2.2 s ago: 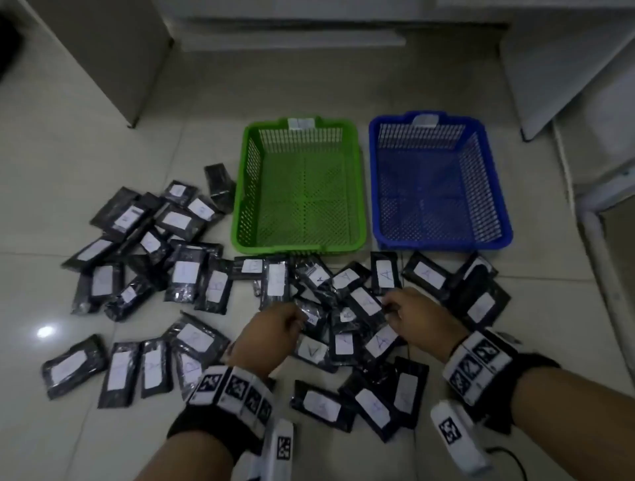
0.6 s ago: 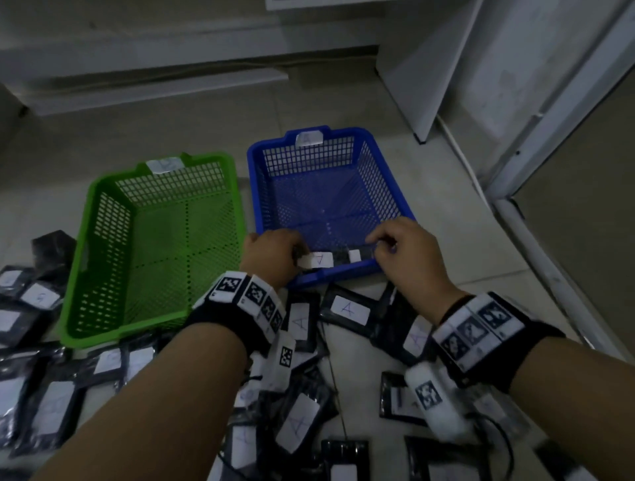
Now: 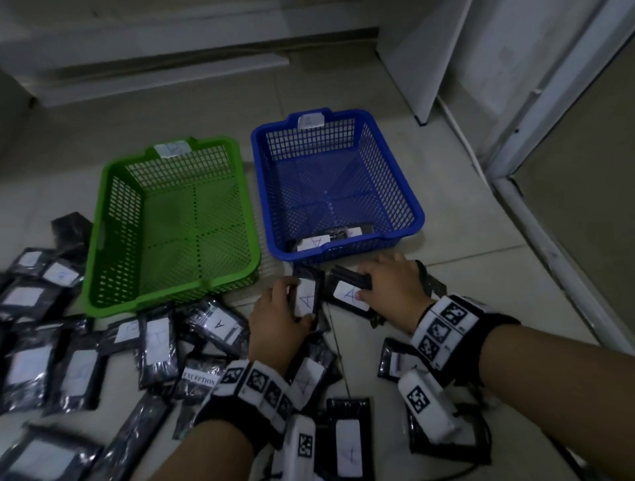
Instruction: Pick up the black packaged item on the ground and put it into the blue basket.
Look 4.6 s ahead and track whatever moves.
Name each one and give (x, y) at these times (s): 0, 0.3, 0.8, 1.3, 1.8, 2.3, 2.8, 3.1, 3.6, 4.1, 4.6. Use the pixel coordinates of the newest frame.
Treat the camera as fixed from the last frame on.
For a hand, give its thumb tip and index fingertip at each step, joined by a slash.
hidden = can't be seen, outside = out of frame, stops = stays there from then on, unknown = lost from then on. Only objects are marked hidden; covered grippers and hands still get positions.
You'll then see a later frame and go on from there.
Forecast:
black packet labelled A: (306, 295) (297, 286) (332, 235) (312, 237) (312, 237) (312, 237) hidden hidden hidden hidden hidden
black packet labelled A: (350, 294) (337, 258) (358, 218) (364, 218) (364, 218) hidden hidden hidden hidden hidden hidden
black packet labelled A: (392, 273) (392, 273) (392, 273) (392, 273) (391, 287) (310, 192) (303, 218) (296, 218) stops
large black packet labelled A: (423, 312) (423, 312) (423, 312) (423, 312) (428, 321) (378, 191) (352, 207) stops
black packet with white label: hidden (309, 324) (309, 324) (309, 324) (309, 324) (309, 324) (309, 324) (309, 324) (305, 325) (268, 258) (222, 265)
black packet labelled A: (402, 363) (402, 363) (402, 363) (402, 363) (402, 363) (402, 363) (402, 363) (402, 363) (385, 371) (335, 257) (297, 225)
left hand: (312, 317)/(299, 286) (287, 282)/(290, 263) (311, 238)/(316, 237) (359, 279)/(361, 270) (382, 297)/(378, 287) (288, 203)/(288, 194) (295, 236)/(295, 227) (309, 289)/(314, 282) (299, 335)/(291, 322) (251, 263)/(247, 247) (196, 262)/(207, 251)
right hand: (353, 295)/(356, 274) (348, 243)/(339, 230) (378, 216)/(362, 205) (433, 264)/(426, 246) (420, 305)/(426, 280) (404, 189)/(408, 173) (384, 213)/(371, 204) (388, 280)/(372, 277) (379, 363)/(377, 351) (331, 231)/(329, 228) (308, 229)/(310, 222)

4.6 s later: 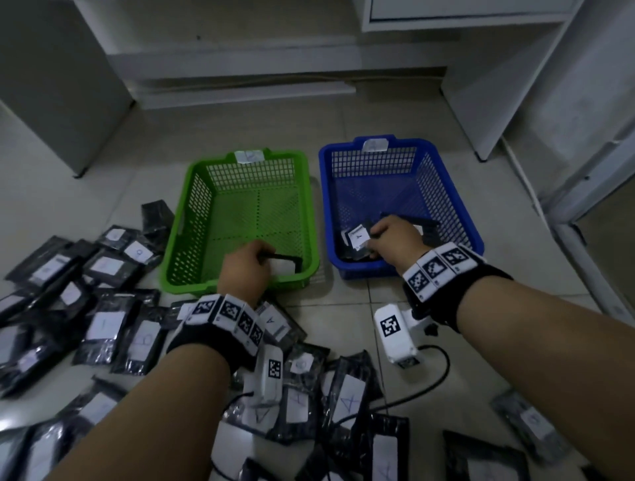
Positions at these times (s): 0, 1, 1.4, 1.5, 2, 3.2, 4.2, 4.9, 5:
black packet with white label: (283, 265) (257, 273) (257, 273) (257, 273) hidden hidden hidden hidden hidden
small shiny black packet labelled B: (304, 364) (313, 346) (283, 252) (277, 251) hidden (279, 263) stops
shiny black packet labelled A: (276, 322) (277, 324) (253, 317) (243, 313) (237, 274) (356, 233) stops
black packet labelled A: (296, 407) (296, 407) (296, 407) (296, 407) (296, 407) (296, 407) (354, 254) (406, 249) (396, 252)
black packet labelled A: (349, 399) (349, 399) (349, 399) (349, 399) (349, 399) (349, 399) (414, 225) (431, 233) (431, 233)
left hand: (261, 258)/(270, 249) (275, 333)/(252, 304) (232, 298)/(228, 301) (213, 295)/(215, 289) (205, 275)/(201, 260) (308, 325)/(314, 311) (342, 252)/(328, 223) (416, 259)/(428, 252) (457, 304)/(472, 301)
right hand: (367, 244)/(369, 237) (307, 363)/(310, 327) (288, 244)/(285, 231) (280, 242)/(278, 230) (282, 253)/(273, 257) (373, 324)/(366, 306) (429, 231)/(450, 214) (512, 324)/(493, 317) (533, 367)/(515, 359)

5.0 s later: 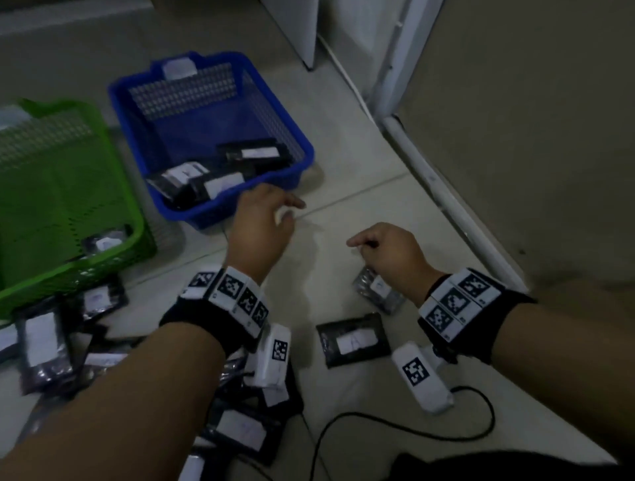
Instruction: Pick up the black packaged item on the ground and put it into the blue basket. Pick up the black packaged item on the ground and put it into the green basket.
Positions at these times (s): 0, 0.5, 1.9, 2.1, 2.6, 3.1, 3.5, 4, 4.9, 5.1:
small shiny packet labelled B: (379, 289) (390, 291) (81, 214) (103, 227) (93, 219) stops
black packet labelled A: (442, 314) (441, 309) (204, 181) (210, 187) stops
black packet with red A label: (210, 338) (210, 338) (210, 338) (210, 338) (212, 335) (178, 301) (158, 186) (196, 152) (186, 155) (186, 155)
long black packet labelled A: (270, 375) (270, 375) (270, 375) (270, 375) (270, 375) (240, 308) (236, 144) (255, 146) stops
small black packet labelled B: hidden hidden (237, 373) (237, 373) (237, 373) (237, 373) (237, 373) (237, 373) (219, 350) (171, 310)
wide black packet labelled A: (354, 340) (354, 340) (354, 340) (354, 340) (354, 340) (354, 340) (354, 340) (354, 340) (316, 320) (266, 263)
left hand: (288, 216)/(300, 208) (377, 310)/(382, 272) (99, 229)/(29, 209) (107, 233)/(45, 208) (216, 346)/(200, 305) (165, 309)/(157, 281) (149, 196)/(139, 181) (190, 176)/(186, 161) (229, 325)/(228, 307) (149, 281)/(162, 258)
right hand: (363, 245)/(351, 245) (436, 337)/(446, 297) (225, 171)/(194, 168) (220, 176)/(207, 167) (233, 351)/(231, 329) (227, 269)/(227, 264) (262, 140)/(260, 130) (288, 161)/(275, 156) (292, 316)/(303, 309) (234, 244)/(249, 247)

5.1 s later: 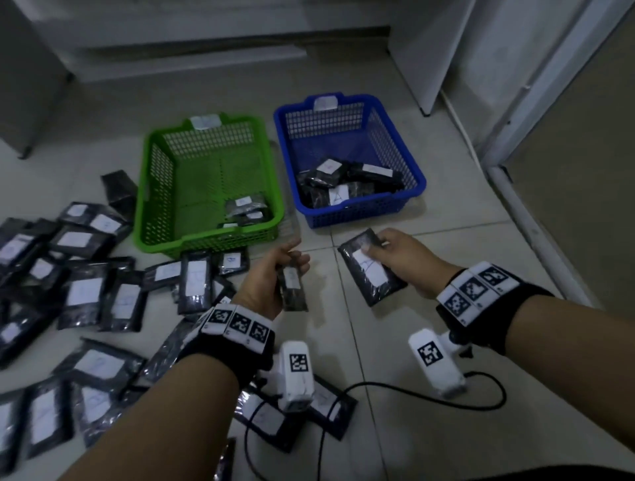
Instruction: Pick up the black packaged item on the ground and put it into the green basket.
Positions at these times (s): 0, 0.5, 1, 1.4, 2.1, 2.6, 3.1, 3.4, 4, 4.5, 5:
small black packet labelled B: (292, 283) (277, 235) (237, 193) (242, 210) (237, 213) hidden hidden hidden hidden hidden hidden
wide black packet labelled A: (371, 267) (335, 209) (318, 182) (316, 177) (327, 181) stops
small black packet labelled B: hidden hidden hidden hidden (186, 334) (158, 302) (146, 245) (148, 219) (163, 228) (163, 228) hidden
black packet with red B and printed label: hidden hidden hidden hidden (236, 306) (208, 242) (211, 206) (203, 223) (194, 224) (194, 224) hidden
long shiny black packet with white label: (195, 280) (195, 280) (195, 280) (195, 280) (195, 280) (195, 280) (195, 280) (195, 280) (199, 278) (180, 277) (184, 211)
tiny black packet labelled B: (232, 261) (232, 261) (232, 261) (232, 261) (232, 261) (232, 261) (232, 261) (232, 261) (230, 262) (226, 274) (224, 206)
left hand: (286, 255)/(297, 241) (265, 218)/(267, 210) (234, 191)/(221, 178) (222, 219)/(230, 210) (200, 345)/(174, 319) (148, 271)/(162, 273) (142, 235)/(154, 229) (155, 225)/(135, 199) (180, 264)/(162, 263) (187, 294)/(164, 266) (182, 231)/(174, 221)
right hand: (357, 242)/(365, 248) (333, 200)/(333, 189) (333, 180)/(327, 163) (310, 208)/(301, 200) (243, 328)/(244, 297) (212, 267)/(216, 231) (213, 229)/(205, 192) (217, 224)/(215, 206) (239, 273)/(226, 255) (228, 283)/(224, 267) (233, 208)/(226, 204)

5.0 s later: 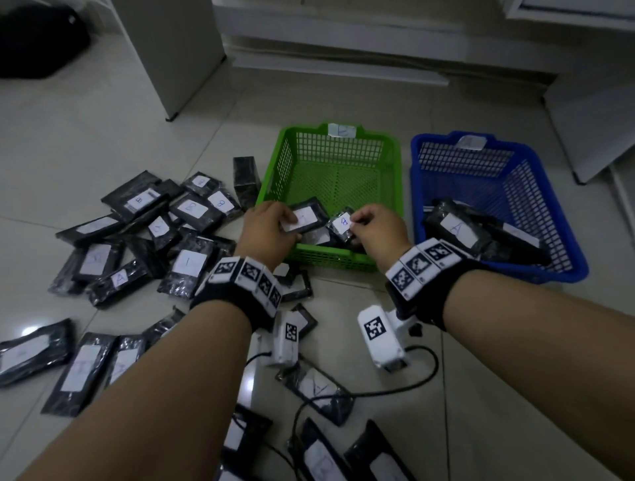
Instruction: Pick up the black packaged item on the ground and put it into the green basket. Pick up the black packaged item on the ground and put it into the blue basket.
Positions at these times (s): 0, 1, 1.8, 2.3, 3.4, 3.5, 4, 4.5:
long shiny black packet with white label: (303, 216) (290, 222) stops
black packet labelled A: (295, 286) (287, 287) (321, 307) (436, 232) (470, 243) stops
black packet labelled B: (303, 319) (304, 332) (347, 238) hidden (351, 241) stops
shiny black packet labelled A: (317, 391) (317, 391) (317, 391) hidden (327, 392) (329, 379) (329, 242) (467, 213)
black packet labelled A: (382, 459) (382, 459) (382, 459) hidden (385, 477) (384, 468) (395, 242) (512, 222)
left hand: (296, 236)/(292, 224) (275, 302)/(267, 292) (307, 327)/(310, 287) (426, 260)/(426, 217) (319, 421)/(327, 374) (323, 405)/(324, 363) (335, 270)/(320, 228) (460, 238)/(448, 223)
right hand: (353, 229)/(348, 224) (320, 337)/(317, 322) (362, 240)/(356, 221) (497, 277)/(488, 267) outside/(387, 445) outside/(389, 443) (408, 235)/(411, 224) (527, 231)/(534, 223)

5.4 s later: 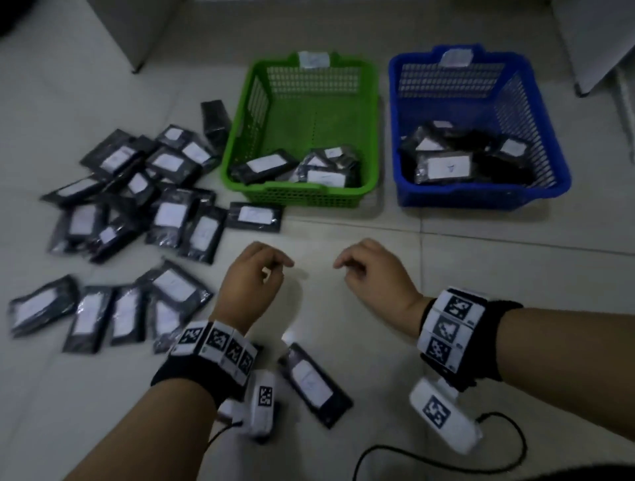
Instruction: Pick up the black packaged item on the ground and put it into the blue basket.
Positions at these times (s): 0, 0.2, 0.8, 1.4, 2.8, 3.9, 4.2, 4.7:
black packet labelled A: hidden (233, 362) (230, 367) (247, 260) (468, 106) (378, 105) stops
long black packet labelled B: (314, 384) (315, 383) (309, 284) (312, 239) (342, 137) stops
wide black packet labelled B: (175, 286) (175, 286) (175, 286) hidden hidden (189, 297) (183, 270) (221, 180)
black packet labelled B: (255, 215) (255, 215) (255, 215) (255, 215) (255, 215) (257, 212) (256, 227) (262, 249)
left hand: (275, 276)/(288, 272) (248, 341)/(251, 324) (244, 377)/(240, 335) (252, 241)/(247, 239) (453, 123)/(444, 102) (190, 309)/(201, 272) (192, 264)/(194, 252) (212, 186)/(211, 170)
right hand: (347, 279)/(332, 274) (296, 371)/(289, 328) (293, 266)/(295, 257) (310, 208)/(308, 201) (464, 189)/(452, 176) (257, 242)/(251, 207) (265, 249)/(259, 228) (259, 259)/(270, 229)

